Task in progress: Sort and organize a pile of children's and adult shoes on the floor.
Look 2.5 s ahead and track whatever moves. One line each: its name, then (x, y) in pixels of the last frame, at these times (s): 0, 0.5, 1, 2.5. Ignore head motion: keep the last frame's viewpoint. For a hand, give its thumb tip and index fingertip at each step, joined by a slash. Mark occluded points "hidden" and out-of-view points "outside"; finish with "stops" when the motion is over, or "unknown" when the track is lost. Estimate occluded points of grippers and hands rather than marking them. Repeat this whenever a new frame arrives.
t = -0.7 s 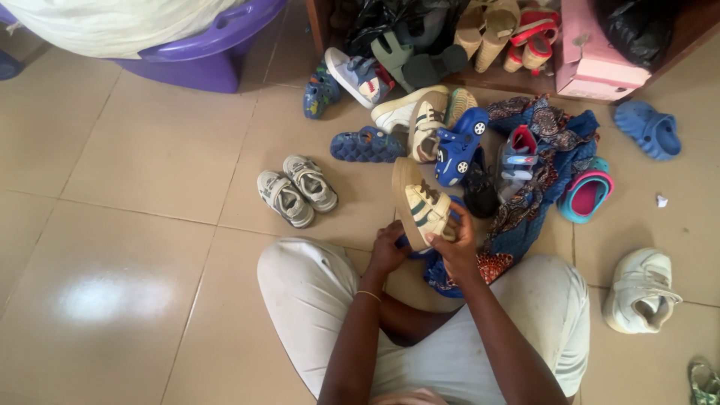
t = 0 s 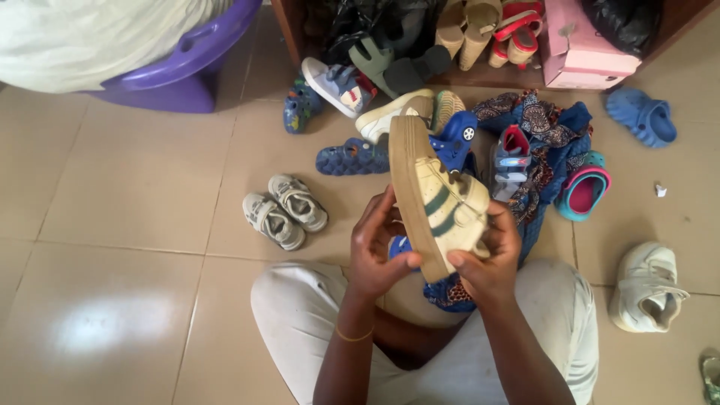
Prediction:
cream sneaker with green stripes: (439, 202) (459, 200) (466, 218) (377, 219)
left hand: (416, 255)/(397, 179) (442, 277)/(404, 182) (457, 297)/(408, 196) (394, 258)/(391, 244)
right hand: (453, 253)/(474, 200) (480, 264)/(489, 190) (495, 277)/(494, 203) (386, 237)/(400, 213)

